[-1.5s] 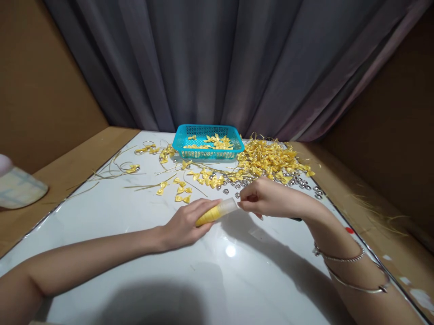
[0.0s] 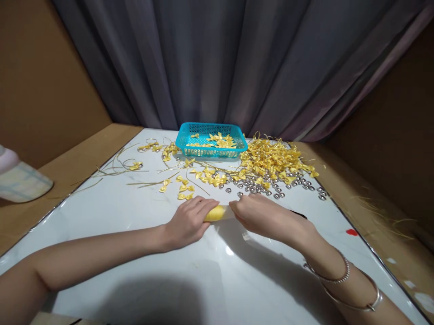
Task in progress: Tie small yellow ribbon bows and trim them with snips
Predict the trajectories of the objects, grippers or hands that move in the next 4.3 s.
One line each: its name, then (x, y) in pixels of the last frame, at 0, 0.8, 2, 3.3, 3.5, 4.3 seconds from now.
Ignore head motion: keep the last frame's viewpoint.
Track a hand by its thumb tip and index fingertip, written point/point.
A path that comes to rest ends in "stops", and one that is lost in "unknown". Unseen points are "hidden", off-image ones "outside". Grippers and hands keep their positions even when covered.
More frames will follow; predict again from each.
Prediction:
yellow thread spool: (217, 213) (213, 206) (214, 201) (211, 199) (208, 201) (218, 204)
left hand: (207, 217)/(220, 204) (217, 216)/(219, 201) (211, 203)/(219, 208) (206, 190)/(210, 210) (206, 194)/(210, 215) (210, 191)/(201, 212)
right hand: (245, 211)/(244, 220) (237, 202)/(233, 204) (234, 183)/(236, 175) (214, 205)/(208, 185) (209, 208)/(203, 195) (215, 190)/(222, 208)

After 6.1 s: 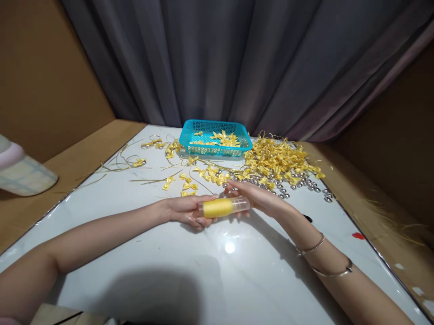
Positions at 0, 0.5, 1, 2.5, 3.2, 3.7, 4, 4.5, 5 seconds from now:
yellow thread spool: (223, 208) (219, 198) (214, 187) (212, 215) (215, 213) stops
left hand: (219, 196)/(215, 220) (214, 190)/(227, 213) (206, 178)/(212, 196) (201, 230)/(222, 229) (206, 232)/(221, 231) (205, 228)/(221, 229) (208, 231)/(220, 233) (205, 224)/(222, 221) (215, 228)/(221, 224)
right hand: (225, 181)/(224, 196) (232, 179)/(230, 193) (222, 194)/(216, 199) (222, 207)/(219, 227) (223, 210)/(213, 211) (224, 210)/(212, 213) (224, 210)/(213, 220) (230, 207)/(222, 207) (228, 211)/(218, 211)

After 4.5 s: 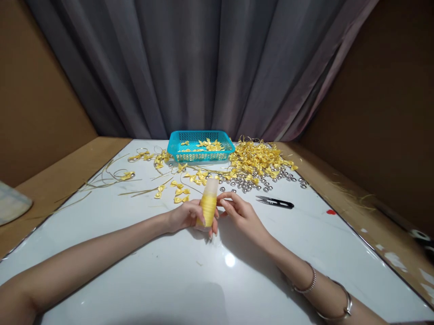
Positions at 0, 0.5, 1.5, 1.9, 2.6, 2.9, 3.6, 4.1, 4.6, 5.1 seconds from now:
yellow thread spool: (209, 205) (211, 207) (209, 200) (211, 203) (210, 201) (208, 200) (211, 211) (214, 210) (213, 208) (216, 213)
left hand: (202, 221)/(217, 216) (211, 224)/(216, 220) (206, 211)/(214, 211) (203, 214)/(214, 213) (201, 211)/(214, 212) (197, 209)/(212, 211) (196, 216)/(212, 220) (203, 208)/(219, 217) (215, 201)/(219, 215) (217, 217)/(218, 223)
right hand: (222, 200)/(216, 203) (221, 206)/(213, 209) (223, 195)/(220, 201) (221, 205)/(225, 208) (225, 197)/(229, 200) (218, 204)/(224, 206) (218, 201)/(223, 194) (235, 196)/(224, 188) (237, 195)/(227, 195) (242, 198)/(239, 202)

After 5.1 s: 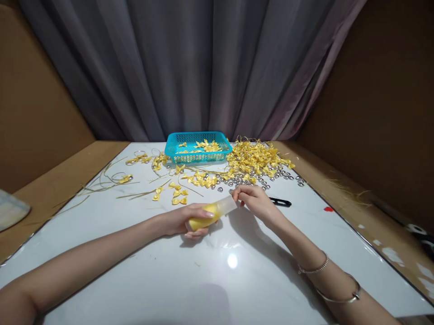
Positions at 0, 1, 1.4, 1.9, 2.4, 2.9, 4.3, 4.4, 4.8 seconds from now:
yellow thread spool: (212, 213) (217, 226) (212, 224) stops
black thread snips: (279, 202) (279, 202) (279, 202) (270, 195) (266, 192) (234, 226) (241, 185) (244, 193) hidden
left hand: (213, 217)/(216, 223) (204, 229)/(218, 225) (211, 238)/(223, 220) (225, 215)/(226, 227) (214, 210)/(215, 219) (208, 202)/(207, 213) (210, 206)/(210, 215) (209, 204)/(210, 213) (206, 202)/(208, 211)
right hand: (239, 198)/(236, 202) (239, 206)/(228, 199) (234, 211)/(222, 205) (239, 200)/(227, 197) (276, 197)/(273, 201) (228, 226)/(228, 213) (240, 190)/(249, 193) (244, 196)/(251, 199) (226, 199)/(226, 197)

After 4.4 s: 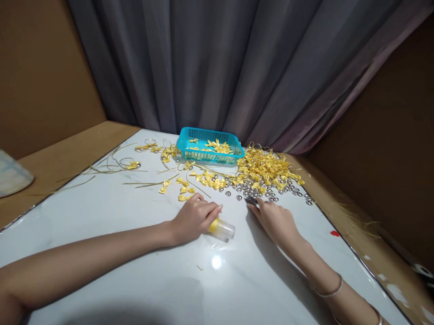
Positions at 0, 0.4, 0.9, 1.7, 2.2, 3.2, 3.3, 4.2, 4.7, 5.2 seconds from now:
yellow thread spool: (218, 228) (218, 228) (218, 228) (220, 220) (219, 220) (221, 226) (221, 225) (223, 225) (221, 215) (218, 202)
black thread snips: (252, 201) hidden hidden (268, 216) stops
left hand: (220, 207)/(218, 217) (217, 205)/(216, 214) (217, 205)/(216, 209) (224, 226)/(223, 214) (224, 228)/(217, 215) (222, 235)/(227, 200) (223, 237)/(227, 199) (224, 245)/(226, 197) (225, 228)/(223, 212) (224, 220)/(224, 211)
right hand: (253, 205)/(259, 209) (236, 205)/(236, 203) (219, 212)/(229, 217) (238, 191)/(245, 195) (238, 219)/(235, 222) (217, 214)/(225, 212) (220, 206)/(227, 205) (220, 215)/(225, 213) (228, 207)/(232, 204) (233, 205)/(229, 196)

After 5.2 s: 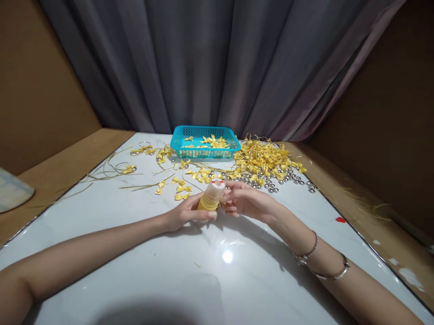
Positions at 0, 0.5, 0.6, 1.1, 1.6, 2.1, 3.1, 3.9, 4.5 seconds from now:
yellow thread spool: (211, 198) (210, 199) (210, 198) (210, 196) (208, 196) (209, 196) (216, 207) (209, 192) (208, 190)
left hand: (216, 216)/(218, 207) (215, 212)/(221, 208) (216, 211)/(223, 207) (216, 206)/(217, 205) (213, 204)/(215, 204) (213, 206)/(216, 207) (217, 223)/(226, 198) (216, 201)/(215, 188) (215, 200)/(212, 182)
right hand: (223, 199)/(220, 191) (219, 203)/(221, 191) (218, 202)/(222, 190) (226, 196)/(219, 199) (215, 200)/(223, 200) (229, 192)/(236, 192) (235, 177)/(243, 178) (240, 177)/(251, 179) (225, 194)/(232, 195)

